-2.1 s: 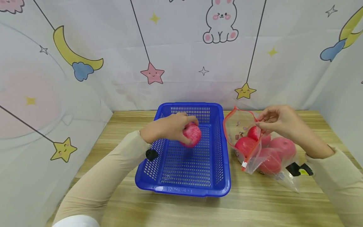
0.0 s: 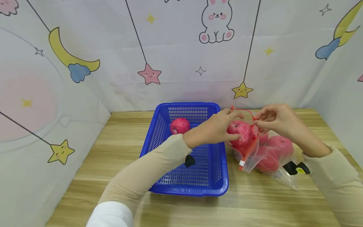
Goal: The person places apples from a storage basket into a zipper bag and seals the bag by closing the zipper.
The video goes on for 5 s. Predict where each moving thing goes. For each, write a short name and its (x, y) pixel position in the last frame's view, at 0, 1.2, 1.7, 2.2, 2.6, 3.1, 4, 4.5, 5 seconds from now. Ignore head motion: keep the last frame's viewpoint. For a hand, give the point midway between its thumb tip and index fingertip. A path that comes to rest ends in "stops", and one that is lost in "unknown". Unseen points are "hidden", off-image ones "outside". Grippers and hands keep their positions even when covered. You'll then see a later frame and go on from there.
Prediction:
left hand: (238, 127) (211, 122) (194, 122) (184, 121) (183, 121) (183, 122) (183, 126) stops

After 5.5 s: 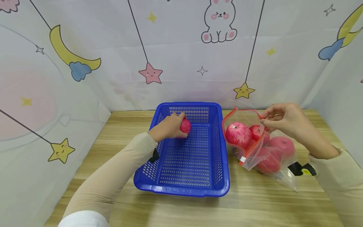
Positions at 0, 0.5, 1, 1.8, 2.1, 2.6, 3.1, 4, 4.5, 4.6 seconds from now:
red apple: (183, 127) (185, 128) (188, 128) (195, 128) (198, 127) (205, 126) (215, 124) (238, 124) (249, 124) (250, 124)
left hand: (184, 127) (186, 127) (188, 129) (195, 129) (198, 128) (204, 127) (215, 125) (236, 124) (246, 125) (247, 125)

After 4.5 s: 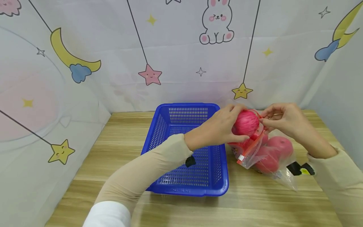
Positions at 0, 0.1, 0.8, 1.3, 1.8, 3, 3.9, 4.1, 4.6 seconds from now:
red apple: (247, 123) (248, 123) (250, 122) (252, 121) (254, 122) (257, 120) (257, 121) stops
left hand: (243, 124) (244, 124) (243, 122) (244, 122) (245, 125) (247, 124) (249, 124) (248, 125) (245, 131)
right hand: (256, 119) (256, 119) (259, 118) (261, 117) (261, 116) (263, 113) stops

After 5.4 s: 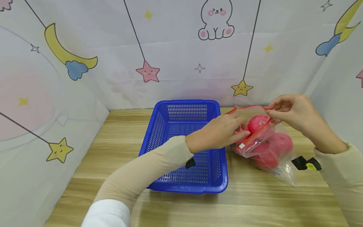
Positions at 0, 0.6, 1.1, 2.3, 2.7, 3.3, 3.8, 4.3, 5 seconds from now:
pale-streaked red apple: (240, 131) (240, 131) (240, 131) (240, 131) (238, 129) (240, 126) (243, 118) (249, 115) (250, 117)
red apple: (259, 127) (259, 127) (259, 127) (259, 127) (262, 127) (265, 127) (269, 125) (272, 128) (272, 130)
left hand: (241, 132) (235, 149) (236, 153) (239, 148) (239, 146) (241, 138) (240, 124) (248, 121) (254, 125)
right hand: (262, 111) (262, 111) (262, 112) (266, 112) (267, 111) (271, 108) (277, 104) (281, 103) (267, 89)

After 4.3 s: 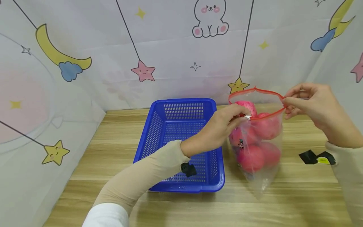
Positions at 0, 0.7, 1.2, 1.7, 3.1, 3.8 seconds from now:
pale-streaked red apple: (244, 113) (244, 115) (243, 115) (243, 116) (253, 103) (243, 126)
red apple: (267, 125) (267, 128) (266, 128) (266, 129) (274, 124) (272, 140)
clear zipper bag with red seal, holding apples: (256, 137) (257, 141) (257, 142) (256, 142) (260, 115) (261, 131)
left hand: (243, 119) (249, 123) (247, 122) (246, 123) (221, 102) (217, 109)
right hand: (276, 101) (262, 86) (248, 89) (248, 92) (308, 85) (313, 108)

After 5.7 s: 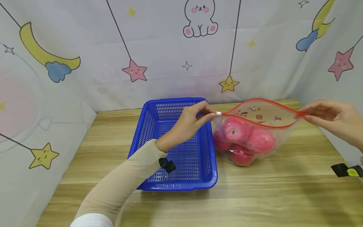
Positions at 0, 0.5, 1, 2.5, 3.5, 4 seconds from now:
right hand: (296, 115) (295, 107) (286, 107) (226, 112) (217, 112) (216, 112)

